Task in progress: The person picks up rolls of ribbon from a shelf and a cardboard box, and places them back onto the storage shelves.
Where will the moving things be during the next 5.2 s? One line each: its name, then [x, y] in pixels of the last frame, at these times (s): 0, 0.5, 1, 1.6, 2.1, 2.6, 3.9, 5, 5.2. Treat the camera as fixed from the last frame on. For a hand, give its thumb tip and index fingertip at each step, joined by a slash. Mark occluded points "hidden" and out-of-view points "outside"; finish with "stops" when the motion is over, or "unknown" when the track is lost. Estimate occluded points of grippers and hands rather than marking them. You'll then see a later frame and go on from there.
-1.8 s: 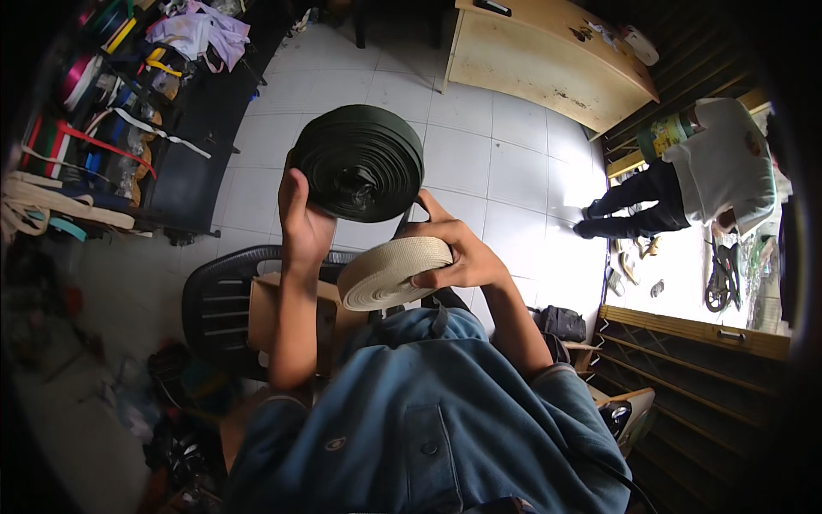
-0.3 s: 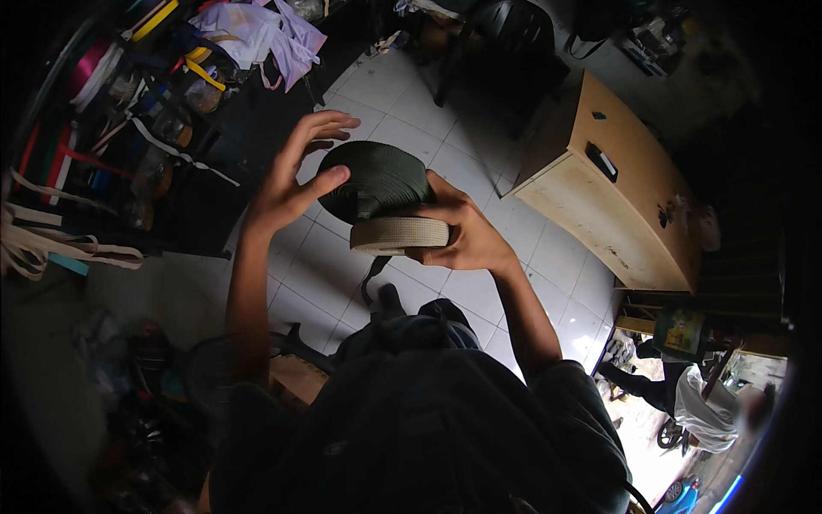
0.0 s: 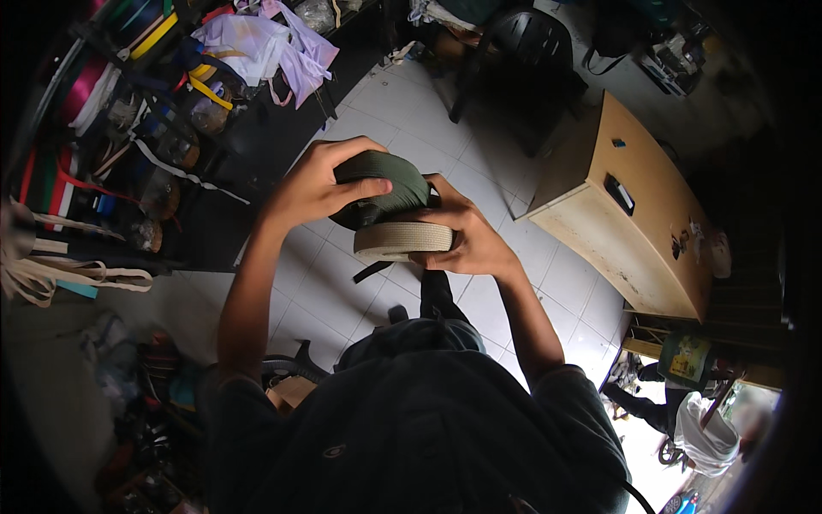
dark green webbing roll: [379, 189] [367, 59] [283, 33] [189, 25] [167, 40] [160, 16] [166, 26] [141, 81] [144, 75]
beige webbing roll: [402, 240] [390, 100] [324, 68] [218, 47] [199, 52] [180, 43] [196, 32] hidden hidden
left hand: [388, 183]/[384, 160] [329, 64]/[320, 48] [261, 25]/[260, 24] [179, 19]/[179, 18] [162, 33]/[163, 30] [134, 30]/[141, 28] [160, 17]/[158, 19] [114, 90]/[121, 85] [119, 85]/[124, 78]
right hand: [424, 259]/[401, 222] [408, 110]/[388, 81] [338, 64]/[315, 48] [225, 45]/[212, 34] [206, 46]/[193, 41] [187, 32]/[179, 29] [203, 24]/[185, 28] unknown

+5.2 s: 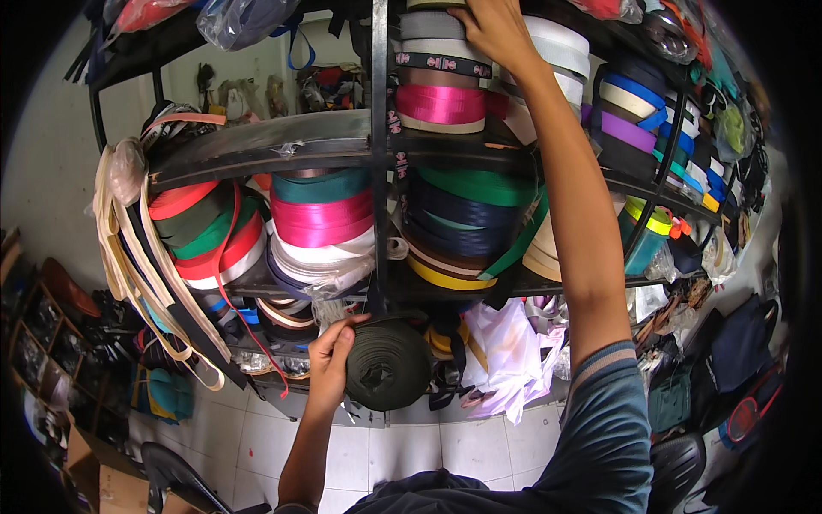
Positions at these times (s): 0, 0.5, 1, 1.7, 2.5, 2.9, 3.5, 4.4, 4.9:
dark green webbing roll: [384, 365] [394, 362] [393, 207] [475, 8] [369, 66] [306, 48] [321, 5] hidden hidden
beige webbing roll: [434, 4] [437, 8] [441, 13] [465, 37] [465, 37] outside [435, 3] [436, 4] [447, 5]
left hand: [348, 327]/[365, 316] [358, 326]/[374, 315] [324, 159]/[349, 145] outside [310, 77]/[314, 11] [289, 65]/[259, 61] [331, 17]/[298, 23] [384, 4]/outside outside
right hand: [463, 6]/outside outside [483, 46]/[492, 10] [512, 41]/[514, 1] [427, 94]/[387, 37] [454, 23]/outside [456, 11]/outside [459, 10]/outside [462, 18]/outside

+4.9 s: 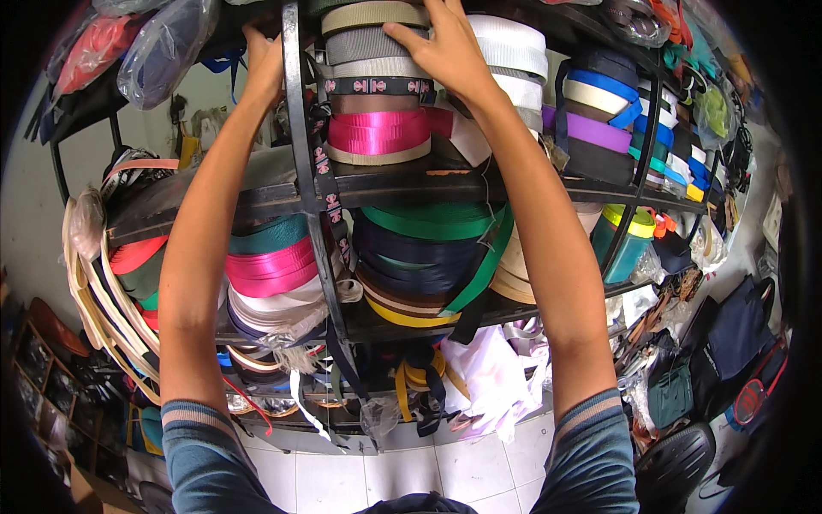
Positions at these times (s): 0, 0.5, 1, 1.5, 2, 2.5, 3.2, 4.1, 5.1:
left hand: [291, 23]/[274, 17] [316, 14]/[325, 10] [292, 28]/[305, 26] [212, 355]/[222, 330] outside unknown
right hand: [390, 28]/outside [394, 19]/outside [403, 18]/outside [441, 329]/[436, 276] outside unknown

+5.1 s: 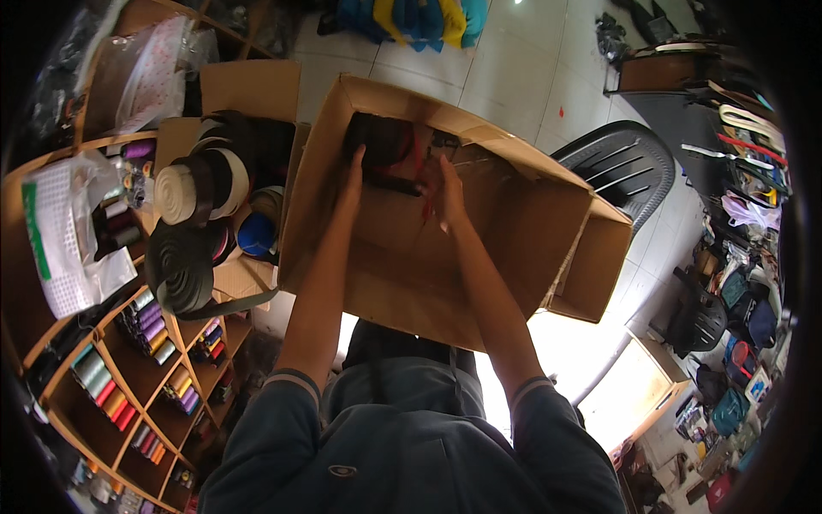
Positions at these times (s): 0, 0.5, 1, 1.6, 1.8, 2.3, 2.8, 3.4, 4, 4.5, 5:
dark brown webbing roll: [379, 139] [381, 153] [403, 182] [483, 288] [521, 336] [592, 406] [572, 421] [576, 432] [585, 427] [567, 311] [508, 276]
left hand: [363, 148]/[347, 156] [382, 149]/[349, 145] [390, 190]/[361, 176] [466, 306]/[490, 261] [504, 358]/[538, 314] [548, 406]/[570, 340] [564, 427]/[575, 375] [483, 391]/[506, 342] [583, 419]/[616, 355] [512, 335]/[456, 229] [479, 298]/[530, 226]
right hand: [442, 160]/[432, 158] [392, 148]/[417, 140] [410, 184]/[430, 173] [479, 308]/[507, 270] [507, 348]/[558, 316] [602, 434]/[638, 384] [576, 432]/[617, 376] [583, 432]/[623, 403] [612, 435]/[654, 382] [579, 362]/[605, 277] [506, 312]/[535, 231]

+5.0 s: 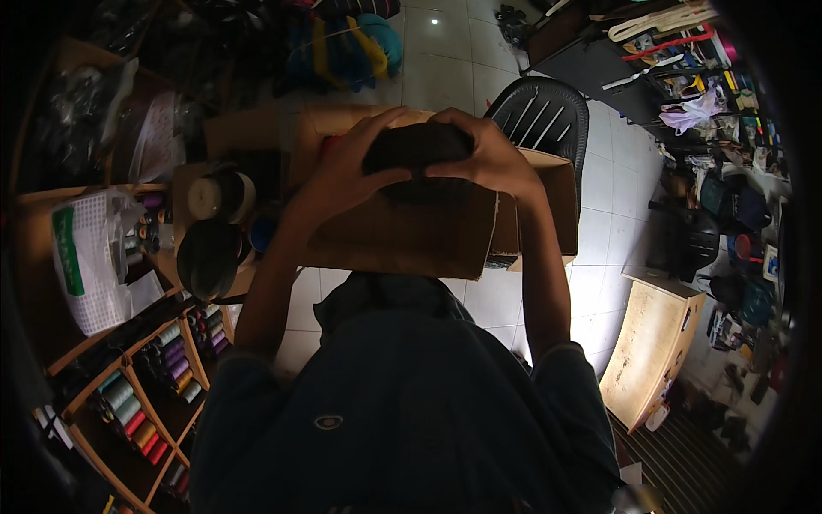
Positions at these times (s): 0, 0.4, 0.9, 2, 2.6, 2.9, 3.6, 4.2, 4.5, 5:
dark brown webbing roll: [417, 149] [430, 162] [428, 174] [428, 149] [405, 204] [390, 226] [374, 203] [370, 195] [368, 204] [433, 226]
red ribbon roll: [329, 148] [329, 148] [329, 148] [329, 148] [329, 148] [329, 148] [343, 165] [362, 154] [360, 158] [440, 171]
left hand: [409, 169]/[414, 118] [353, 155]/[340, 148] [365, 165]/[349, 133] [400, 158]/[385, 131] [393, 184]/[383, 163] [387, 196]/[385, 193] [332, 164]/[322, 177] [352, 158]/[336, 165] [349, 171]/[350, 181] [404, 203]/[390, 169]
right hand: [431, 177]/[429, 130] [440, 175]/[453, 136] [440, 189]/[450, 151] [469, 161]/[462, 146] [413, 197]/[425, 178] [407, 209]/[417, 202] [377, 197]/[386, 179] [375, 188]/[382, 175] [374, 197]/[377, 180] [450, 231]/[456, 203]

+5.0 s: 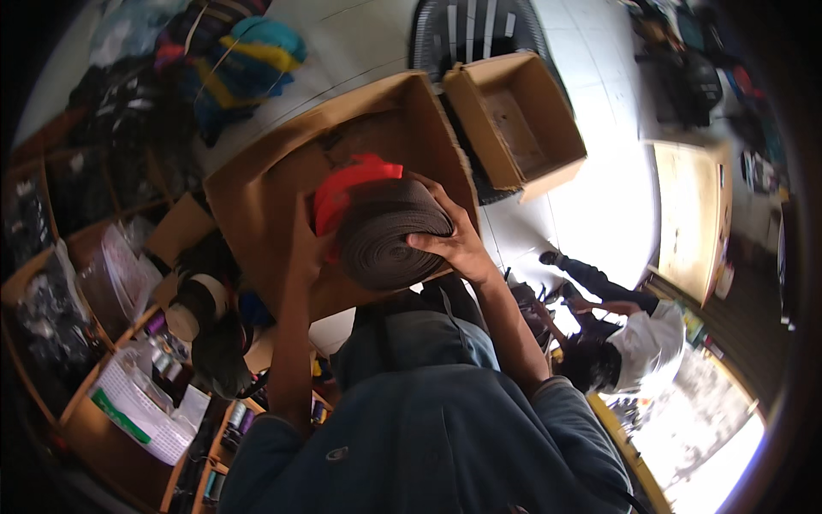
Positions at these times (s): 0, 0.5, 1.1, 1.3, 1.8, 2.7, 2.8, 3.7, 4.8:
dark brown webbing roll: [392, 235] [559, 310] [657, 287] [679, 243] [701, 166] hidden hidden hidden hidden
red ribbon roll: [349, 190] [540, 241] [669, 262] [654, 276] [683, 182] [698, 49] [698, 38] hidden hidden
left hand: [350, 221]/[320, 187] [526, 265]/[518, 234] [666, 263]/[662, 258] [681, 210]/[676, 217] [691, 137]/[691, 144] unknown
right hand: [406, 246]/[403, 198] [600, 330]/[599, 293] [673, 297]/[672, 277] [701, 265]/[684, 247] [719, 186]/[703, 171] unknown

